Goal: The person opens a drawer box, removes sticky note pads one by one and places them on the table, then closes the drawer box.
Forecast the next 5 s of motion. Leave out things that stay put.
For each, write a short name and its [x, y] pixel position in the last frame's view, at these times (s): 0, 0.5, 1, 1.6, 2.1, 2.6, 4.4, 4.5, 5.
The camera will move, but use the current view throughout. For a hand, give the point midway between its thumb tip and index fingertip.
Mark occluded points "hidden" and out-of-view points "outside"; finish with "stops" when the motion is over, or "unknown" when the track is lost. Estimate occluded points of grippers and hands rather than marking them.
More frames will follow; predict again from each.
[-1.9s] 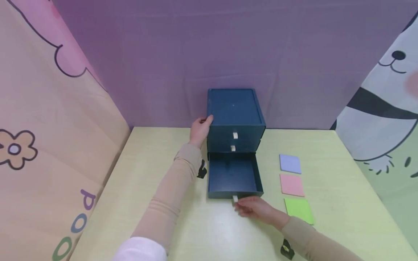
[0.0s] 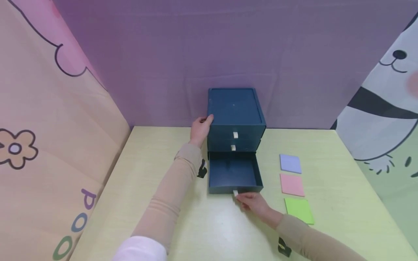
dark blue drawer with white pull tab: [234, 175] [234, 173] [234, 172] [233, 171] [233, 170] [233, 169] [233, 166] stops
right hand: [238, 197] [237, 195] [236, 194] [236, 191] [236, 189] [235, 187] [235, 179] stops

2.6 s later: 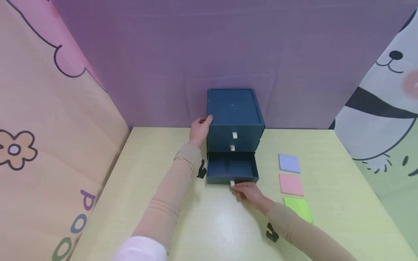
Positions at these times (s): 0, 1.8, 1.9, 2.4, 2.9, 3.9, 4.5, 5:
dark blue drawer with white pull tab: [232, 169] [232, 166] [232, 166] [232, 165] [232, 164] [231, 162] [231, 159] [231, 158]
right hand: [234, 187] [234, 179] [234, 179] [234, 178] [234, 175] [233, 169] [232, 167] [232, 165]

